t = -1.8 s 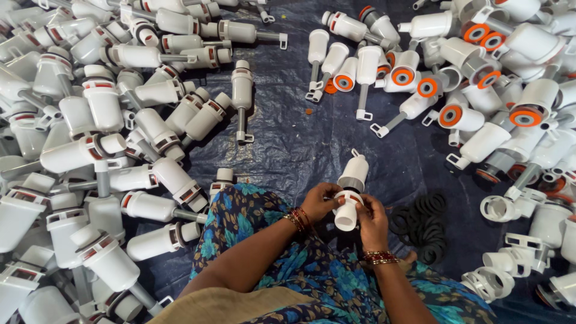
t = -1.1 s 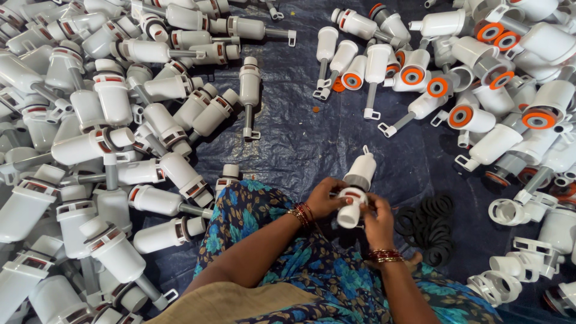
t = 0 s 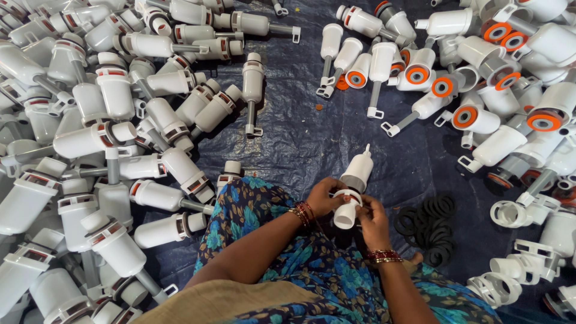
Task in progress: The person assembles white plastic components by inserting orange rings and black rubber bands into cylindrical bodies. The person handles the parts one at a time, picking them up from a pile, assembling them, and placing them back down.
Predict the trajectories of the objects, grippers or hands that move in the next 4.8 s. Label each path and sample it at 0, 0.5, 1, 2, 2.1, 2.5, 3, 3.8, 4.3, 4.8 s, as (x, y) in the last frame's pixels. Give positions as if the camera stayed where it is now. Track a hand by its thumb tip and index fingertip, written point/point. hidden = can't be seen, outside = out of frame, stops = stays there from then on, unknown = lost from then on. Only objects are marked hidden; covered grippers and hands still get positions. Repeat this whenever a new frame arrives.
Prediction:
white flush valve with slotted cap: (353, 184) (350, 192) (348, 190) (338, 190) (337, 191) (340, 187) (340, 185) (345, 181) (357, 188) (365, 195)
left hand: (350, 200)/(344, 188) (344, 209)/(346, 199) (343, 207)/(342, 195) (335, 236)/(337, 200) (334, 240)/(337, 196) (336, 236)/(336, 192) (338, 225)/(336, 184) (316, 160)/(334, 155) (353, 169)/(351, 159) (365, 184)/(368, 167)
right hand: (356, 206)/(359, 197) (345, 210)/(352, 203) (347, 212)/(354, 201) (340, 217)/(345, 206) (342, 213)/(347, 204) (344, 211)/(347, 201) (343, 208)/(348, 196) (354, 212)/(373, 182) (350, 210)/(376, 181) (356, 219)/(379, 185)

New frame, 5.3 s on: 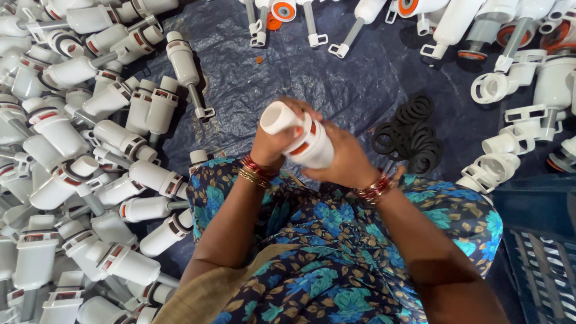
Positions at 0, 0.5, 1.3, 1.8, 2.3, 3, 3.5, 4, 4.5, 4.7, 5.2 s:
white flush valve with slotted cap: (304, 140) (308, 148) (308, 133) (309, 146) (307, 129) (302, 131) (304, 132) (302, 154) (315, 135) (309, 130) (294, 125)
black rubber ring: hidden hidden hidden hidden hidden hidden hidden hidden (387, 134) (388, 137) (365, 116)
left hand: (300, 132)/(300, 117) (311, 142)/(308, 119) (308, 126)/(298, 109) (312, 132)/(306, 117) (307, 120)/(298, 107) (302, 124)/(295, 110) (307, 120)/(295, 106) (314, 149)/(305, 131) (329, 142)/(318, 120) (323, 139)/(314, 115) (306, 130)/(302, 110)
right hand: (304, 175)/(311, 127) (308, 182)/(301, 136) (308, 167)/(314, 125) (312, 175)/(306, 129) (304, 158)/(317, 110) (298, 157)/(316, 119) (302, 156)/(318, 118) (305, 187)/(303, 137) (374, 137)/(380, 130) (380, 138)/(383, 136) (362, 106)/(359, 92)

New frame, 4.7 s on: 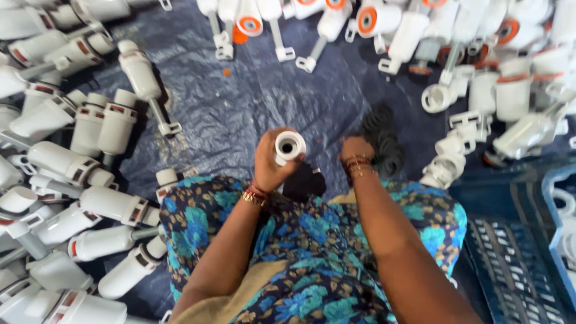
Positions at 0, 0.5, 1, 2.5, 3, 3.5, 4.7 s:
white flush valve with slotted cap: (289, 147) (295, 137) (293, 135) (117, 138) (42, 173) stops
black rubber ring: (353, 144) (337, 127) (281, 128) hidden hidden (57, 168) (57, 168)
white valve body with grey stem and orange seal: (468, 22) (468, 22) (468, 22) (468, 22) (468, 22) (468, 22) (296, 140)
left hand: (302, 154)/(291, 131) (286, 147)/(279, 127) (267, 140)/(266, 119) (209, 134)/(177, 122) (269, 135)/(264, 118) (266, 138)/(262, 126) (261, 127)/(269, 130)
right hand: (345, 145)/(348, 143) (333, 119)/(330, 106) (288, 140)/(281, 122) (373, 108)/(381, 82) (424, 79)/(450, 56) (455, 61)/(465, 58) (345, 125)/(348, 113)

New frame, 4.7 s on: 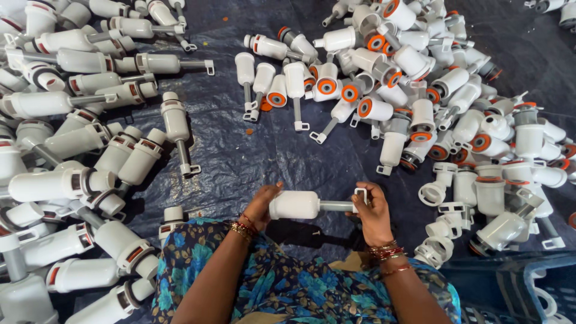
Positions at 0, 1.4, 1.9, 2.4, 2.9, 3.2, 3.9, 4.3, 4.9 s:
white valve body with grey stem and orange seal: (299, 204) (288, 188) (294, 186) (296, 184) (297, 180) (302, 180) (301, 184) stops
white slotted outlet cap: (432, 193) (436, 200) (422, 195) (410, 175) (317, 197) (313, 201) (307, 204) (307, 214) (302, 215)
left hand: (281, 182)/(284, 188) (283, 192)/(283, 185) (287, 194)/(291, 189) (290, 191)/(294, 188) (288, 189)/(301, 190) (294, 196)/(302, 189) (297, 199)/(305, 192) (302, 209)/(306, 198) (300, 209)/(306, 202)
right hand: (355, 195)/(358, 186) (432, 199)/(446, 195) (416, 193)/(436, 189) (398, 181)/(411, 177) (305, 208)/(326, 186) (301, 213)/(322, 192) (306, 218)/(314, 195) (316, 209)/(317, 200) (311, 210)/(312, 202)

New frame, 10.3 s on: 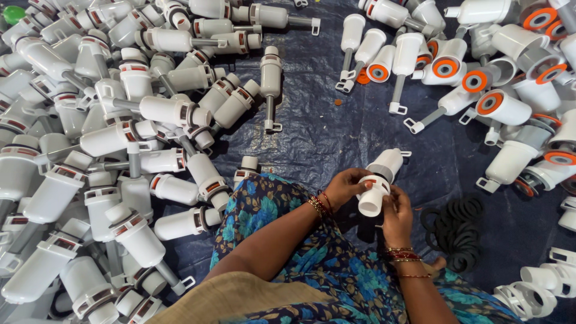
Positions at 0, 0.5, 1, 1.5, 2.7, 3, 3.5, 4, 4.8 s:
white slotted outlet cap: (373, 195) (373, 196) (371, 197) (368, 206) stops
left hand: (371, 183)/(372, 175) (370, 185)/(369, 174) (370, 186)/(369, 176) (369, 196)/(373, 186) (366, 190)/(367, 185) (369, 190)/(371, 182) (369, 194)/(373, 184) (372, 200)/(376, 188) (372, 202)/(375, 187)
right hand: (386, 196)/(389, 187) (384, 196)/(388, 185) (383, 195)/(387, 185) (370, 200)/(381, 191) (382, 196)/(386, 189) (385, 199)/(387, 190) (385, 201)/(387, 191) (383, 204)/(387, 196) (376, 204)/(385, 193)

